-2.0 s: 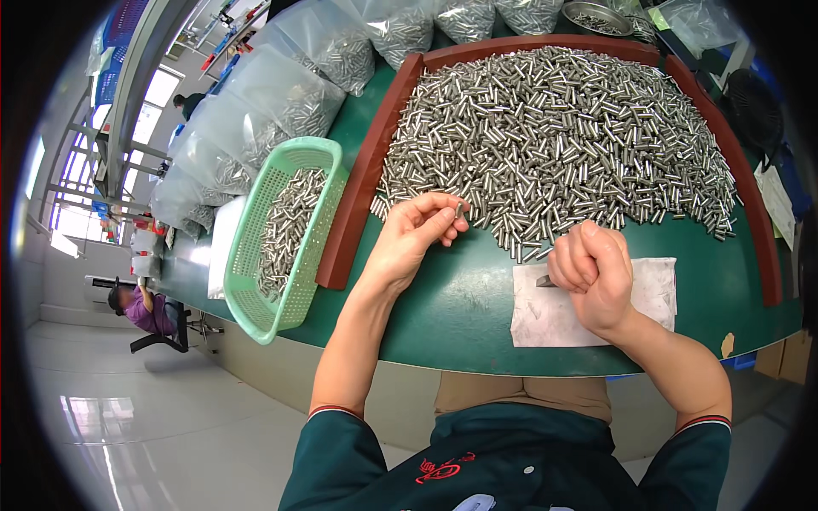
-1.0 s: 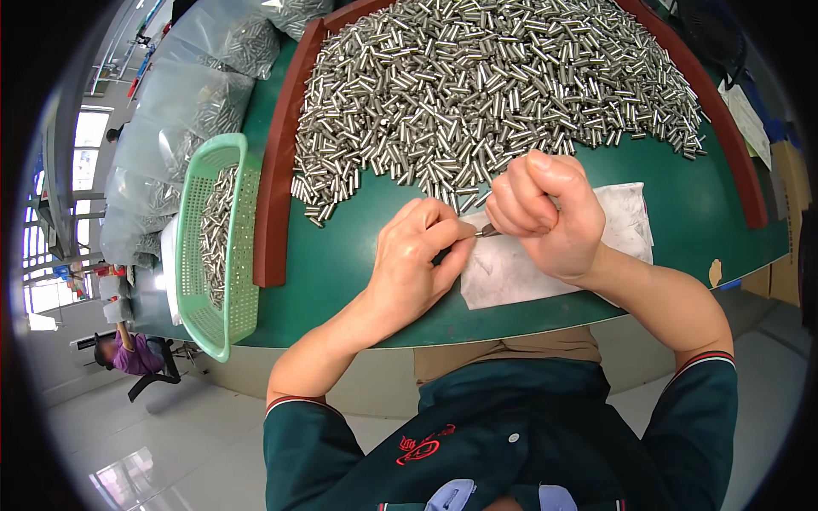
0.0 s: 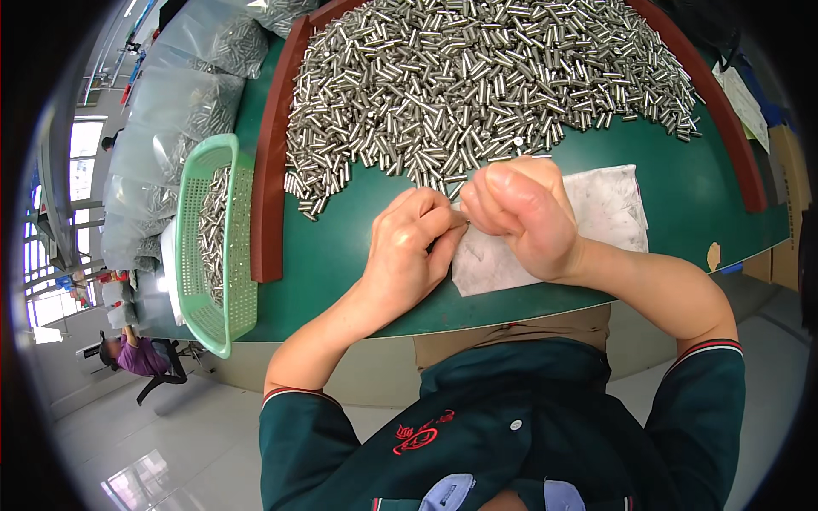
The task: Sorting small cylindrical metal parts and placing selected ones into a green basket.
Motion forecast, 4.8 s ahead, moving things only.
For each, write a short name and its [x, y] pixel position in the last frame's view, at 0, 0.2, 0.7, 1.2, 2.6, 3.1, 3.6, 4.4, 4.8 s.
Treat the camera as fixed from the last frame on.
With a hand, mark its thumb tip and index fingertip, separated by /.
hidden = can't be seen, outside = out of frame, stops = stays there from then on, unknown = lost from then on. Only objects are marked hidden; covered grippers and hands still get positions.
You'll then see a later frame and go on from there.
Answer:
metal deburring blade: [485, 201] [489, 196] [499, 181] [489, 199] hidden [482, 213] hidden hidden [475, 221]
small steel cylinder: [465, 222] [458, 216] [438, 198] hidden hidden hidden hidden hidden hidden
small steel cylinder: hidden hidden hidden hidden [397, 166] [459, 223] [467, 222] [468, 220] [436, 202]
left hand: [454, 228]/[455, 223] [455, 226]/[455, 223] [427, 206]/[430, 195] [362, 161]/[367, 158] [387, 167]/[397, 170] [455, 233]/[447, 225] [458, 231]/[444, 229] [460, 230]/[446, 227] [424, 198]/[422, 200]
right hand: [492, 174]/[516, 228] [483, 178]/[495, 226] [543, 87]/[566, 147] [536, 93]/[560, 157] unknown

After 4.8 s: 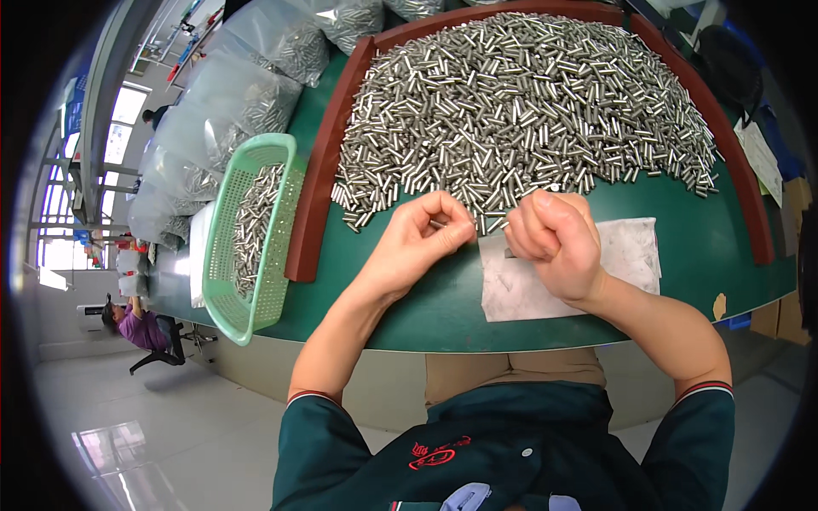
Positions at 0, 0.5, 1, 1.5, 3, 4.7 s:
small steel cylinder: hidden hidden [420, 182] [422, 179] [431, 174] [486, 264]
left hand: [464, 228]/[461, 229] [408, 177]/[410, 187] [421, 185]/[415, 179] [419, 186]/[417, 177] [428, 185]/[428, 171] [482, 273]/[473, 267]

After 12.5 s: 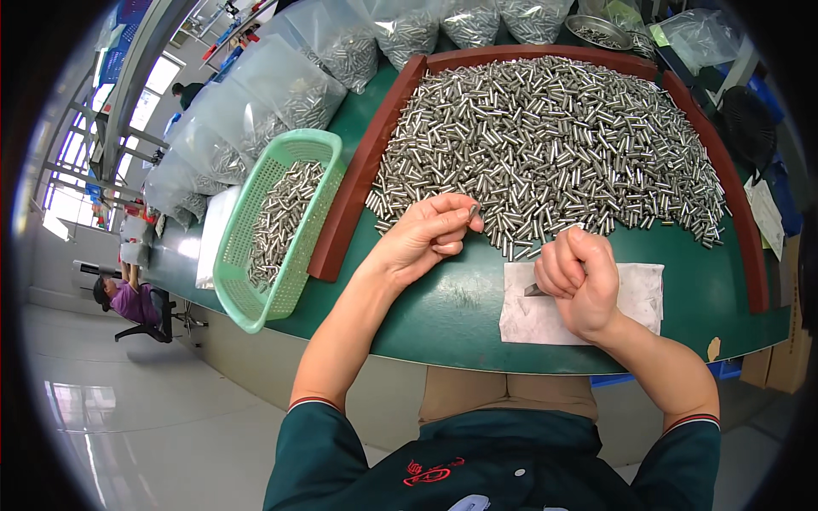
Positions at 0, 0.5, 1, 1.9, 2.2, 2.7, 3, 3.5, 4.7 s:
left hand: [460, 211]/[468, 209] [448, 198]/[460, 209] [474, 235]/[475, 221] [458, 238]/[459, 218] [458, 242]/[459, 218] [456, 230]/[457, 224] [455, 223]/[449, 224] [418, 181]/[431, 190] [203, 296]/[221, 275]
right hand: [569, 231]/[578, 281] [568, 233]/[578, 281] [568, 231]/[578, 280] [568, 227]/[578, 279] [568, 227]/[578, 279] [568, 229]/[578, 279] [568, 226]/[578, 277] [570, 226]/[582, 278] [581, 211]/[590, 264]

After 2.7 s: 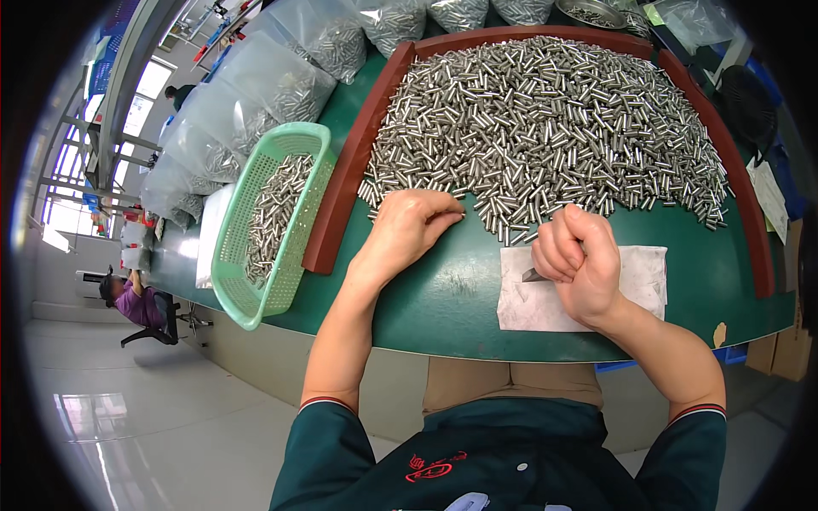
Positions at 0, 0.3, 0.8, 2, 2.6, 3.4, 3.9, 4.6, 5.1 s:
metal deburring blade: [533, 275] [531, 275] [529, 276] [533, 271] [548, 252] [546, 252] [540, 264] [527, 279] [531, 274]
left hand: [453, 215]/[453, 208] [451, 207]/[445, 209] [411, 166]/[425, 174] [202, 292]/[219, 271] [245, 424]/[243, 417] unknown
right hand: [566, 209]/[579, 261] [567, 206]/[579, 259] [569, 206]/[582, 260] [579, 190]/[591, 245] [586, 173]/[604, 222] [582, 176]/[602, 223] [584, 178]/[595, 231] [565, 212]/[578, 265] [565, 207]/[578, 258]

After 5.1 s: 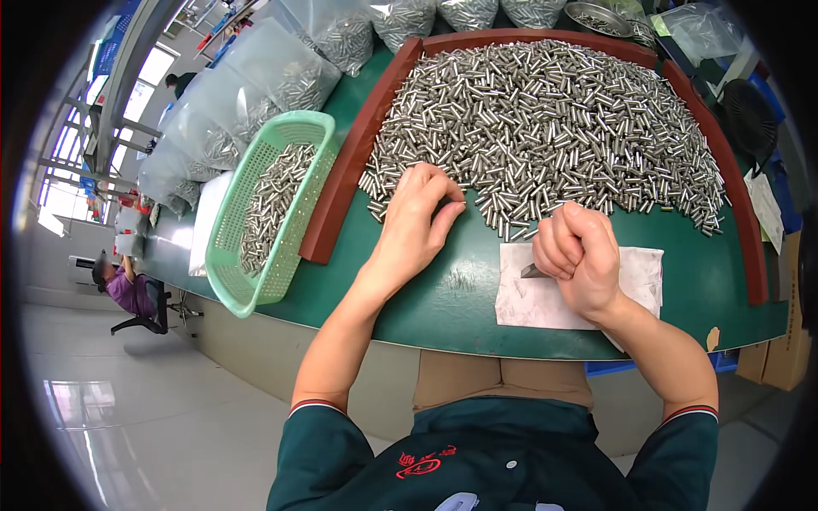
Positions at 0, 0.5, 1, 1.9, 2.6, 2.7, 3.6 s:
small steel cylinder: hidden [452, 196] [512, 264] [514, 266] [515, 266] [515, 266] [455, 199]
left hand: [454, 205]/[450, 199] [447, 193]/[451, 193] [502, 265]/[498, 259] [503, 269]/[500, 263] unknown

